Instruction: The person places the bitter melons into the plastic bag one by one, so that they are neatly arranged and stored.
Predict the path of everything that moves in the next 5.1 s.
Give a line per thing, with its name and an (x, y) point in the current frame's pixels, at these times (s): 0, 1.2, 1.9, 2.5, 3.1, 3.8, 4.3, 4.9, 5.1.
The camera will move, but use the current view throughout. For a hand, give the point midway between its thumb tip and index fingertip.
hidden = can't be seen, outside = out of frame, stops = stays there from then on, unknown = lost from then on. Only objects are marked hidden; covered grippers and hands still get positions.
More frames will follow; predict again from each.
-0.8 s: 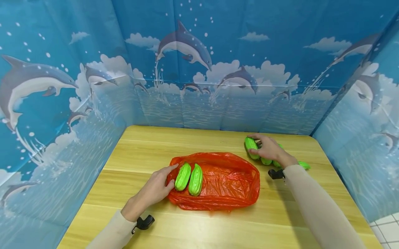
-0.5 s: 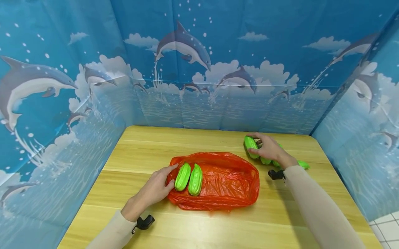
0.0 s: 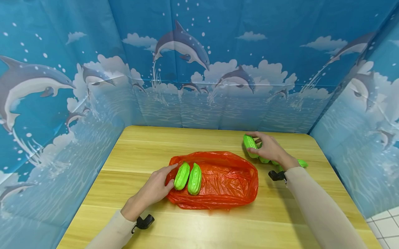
green bitter melon: (251, 146) (250, 145) (248, 145) (247, 146) (246, 147) (244, 148) (236, 155) (228, 162) (226, 164)
right hand: (252, 141) (251, 141) (251, 140) (250, 142) (248, 142) (245, 142) (237, 148) (229, 155) (227, 157)

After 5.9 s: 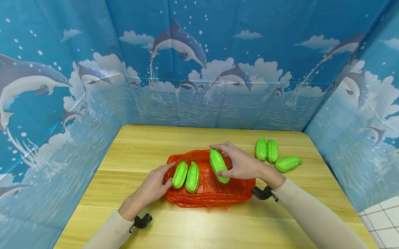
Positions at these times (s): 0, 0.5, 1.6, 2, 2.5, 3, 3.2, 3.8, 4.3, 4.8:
green bitter melon: (219, 166) (216, 169) (211, 176) (206, 176) stops
right hand: (218, 160) (215, 163) (211, 170) (210, 169) (213, 169) (223, 157) (227, 154) (245, 141) (255, 140) (260, 142)

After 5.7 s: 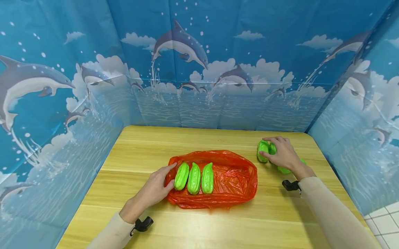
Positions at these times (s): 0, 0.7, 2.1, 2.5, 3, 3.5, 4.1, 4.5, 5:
right hand: (267, 146) (267, 148) (261, 151) (262, 151) (263, 148) stops

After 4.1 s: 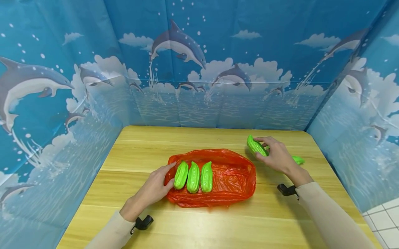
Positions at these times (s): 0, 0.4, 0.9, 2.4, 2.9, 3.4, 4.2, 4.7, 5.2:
green bitter melon: (257, 147) (256, 147) (256, 148) (256, 151) (251, 151) (248, 153) (239, 157) (235, 161) (233, 164)
right hand: (261, 146) (261, 146) (261, 146) (260, 149) (255, 150) (252, 151) (243, 155) (238, 159) (235, 162)

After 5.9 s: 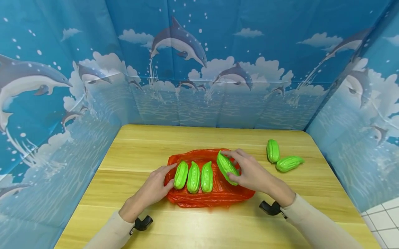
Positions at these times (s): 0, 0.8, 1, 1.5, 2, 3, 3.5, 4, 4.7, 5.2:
green bitter melon: (228, 169) (223, 174) (223, 174) (222, 175) stops
right hand: (230, 163) (225, 167) (225, 168) (224, 168) (225, 170) (231, 163) (237, 156) (243, 150) (254, 144) (262, 143)

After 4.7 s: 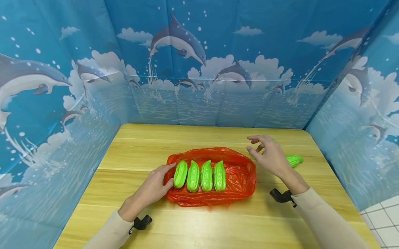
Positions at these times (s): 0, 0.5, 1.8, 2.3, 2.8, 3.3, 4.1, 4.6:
right hand: (254, 143) (261, 142) (276, 142) (276, 144) (275, 145) (275, 146) (276, 144) (275, 142)

